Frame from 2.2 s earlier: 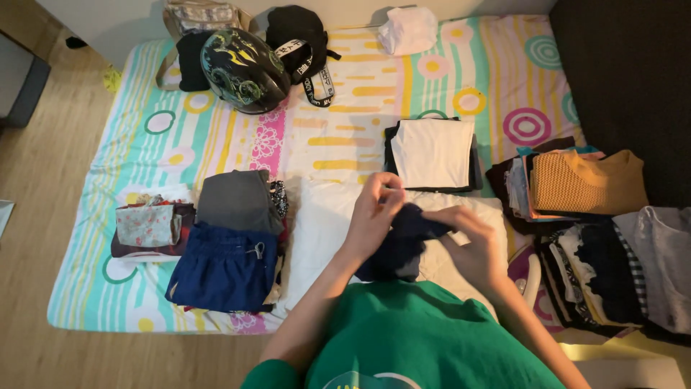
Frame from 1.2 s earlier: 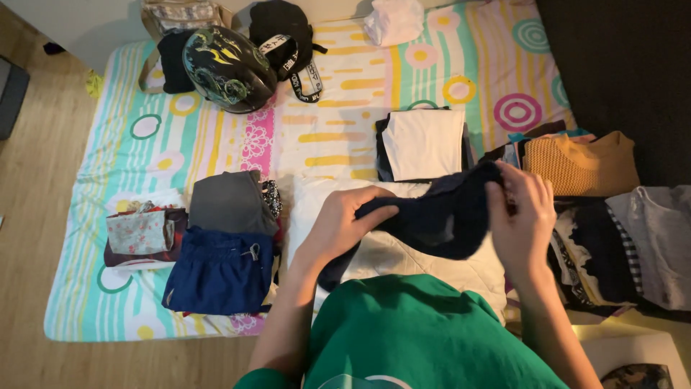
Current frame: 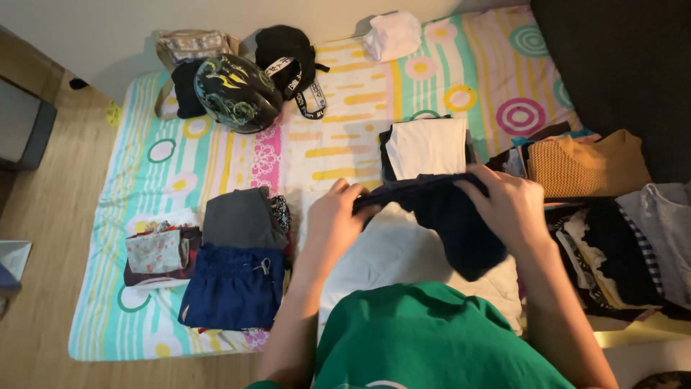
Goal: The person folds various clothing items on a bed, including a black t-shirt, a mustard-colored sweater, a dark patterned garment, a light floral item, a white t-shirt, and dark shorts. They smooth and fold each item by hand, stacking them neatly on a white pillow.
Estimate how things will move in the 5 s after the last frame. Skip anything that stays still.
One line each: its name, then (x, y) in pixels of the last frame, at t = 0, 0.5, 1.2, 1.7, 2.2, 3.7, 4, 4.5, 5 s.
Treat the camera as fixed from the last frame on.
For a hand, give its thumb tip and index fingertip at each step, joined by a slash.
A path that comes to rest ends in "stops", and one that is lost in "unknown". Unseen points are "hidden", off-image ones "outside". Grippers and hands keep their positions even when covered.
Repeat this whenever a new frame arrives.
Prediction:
dark navy shorts: (448, 218) (418, 213) (413, 232) (422, 238) (416, 222) (426, 240) (436, 232) (401, 195) (396, 209)
left hand: (380, 210)/(369, 197) (429, 215)/(418, 202) (400, 212)/(398, 196) (387, 218)/(400, 194) (384, 222)/(408, 201) (407, 285)/(398, 187) (409, 240)/(394, 183) (388, 173)/(370, 128) (385, 267)/(381, 249)
right hand: (459, 184)/(471, 173) (431, 189)/(436, 176) (436, 233)/(430, 186) (440, 228)/(426, 208) (461, 219)/(462, 204) (457, 229)/(469, 216) (460, 222)/(476, 197) (434, 172)/(442, 156) (429, 254)/(423, 247)

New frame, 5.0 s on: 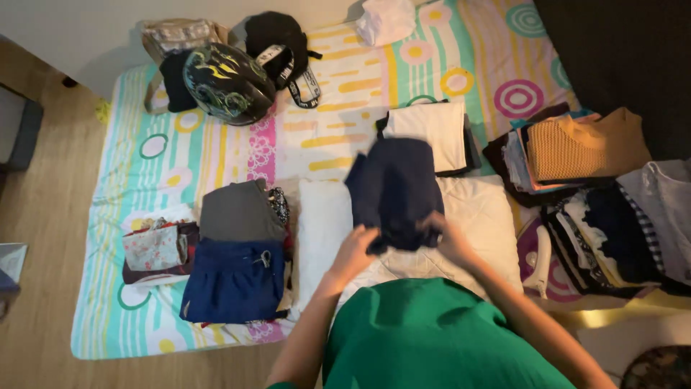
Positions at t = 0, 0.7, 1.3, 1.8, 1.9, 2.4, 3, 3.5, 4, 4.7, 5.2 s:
dark navy shorts: (395, 192) (397, 239) (398, 227) (405, 224) (409, 218) (430, 139) (419, 152) stops
left hand: (385, 252)/(380, 233) (375, 275)/(374, 258) (372, 233)/(341, 219) (371, 221)/(368, 224) (374, 203)/(374, 203) (394, 153)/(365, 151) (421, 123)/(410, 109) (419, 131)/(407, 118) stops
right hand: (429, 237)/(423, 230) (431, 284)/(428, 277) (427, 244)/(449, 230) (442, 234)/(441, 237) (451, 215)/(447, 216) (476, 151)/(493, 136) (428, 129)/(434, 111) (425, 136)/(433, 120) stops

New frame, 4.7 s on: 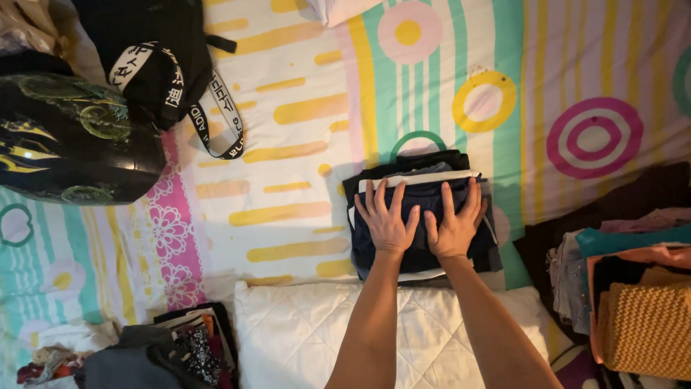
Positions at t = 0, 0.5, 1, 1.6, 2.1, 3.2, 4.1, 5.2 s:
small white garment: (343, 9) (343, 9) (343, 9) (343, 9) (343, 9) (343, 9) outside (333, 354)
left hand: (419, 207)/(401, 183) (416, 210)/(400, 186) (418, 207)/(401, 182) (419, 207)/(403, 183) (419, 206)/(403, 183) (338, 156)/(333, 148) (325, 89)/(311, 71) (296, 335)/(322, 284)
right hand: (427, 211)/(446, 183) (422, 215)/(444, 187) (425, 211)/(446, 185) (427, 210)/(447, 183) (428, 210)/(448, 181) (405, 181)/(414, 159) (323, 6)/(315, 12) (353, 365)/(351, 342)

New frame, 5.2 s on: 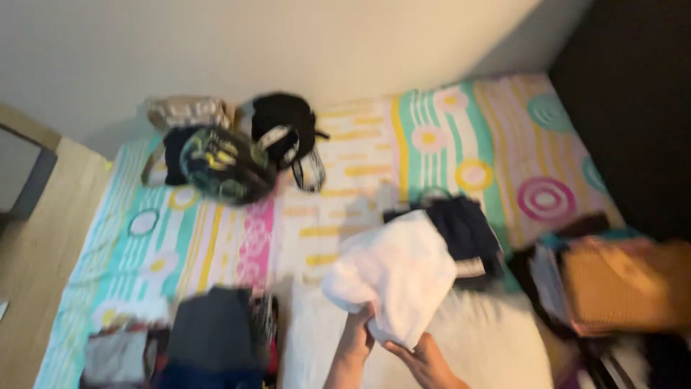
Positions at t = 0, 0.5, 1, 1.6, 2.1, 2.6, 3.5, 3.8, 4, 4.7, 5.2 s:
small white garment: (393, 276) outside outside outside outside outside outside (467, 371) (452, 294) (432, 278) (430, 289)
left hand: (353, 308)/(367, 288) outside outside outside outside outside outside (449, 382)/(408, 342) (425, 307)/(390, 283) (424, 267)/(408, 249) (422, 274)/(404, 258)
right hand: (390, 353)/(386, 339) outside outside outside outside outside outside (516, 382)/(509, 358) (499, 310)/(495, 288) (429, 271)/(428, 250) (430, 284)/(429, 263)

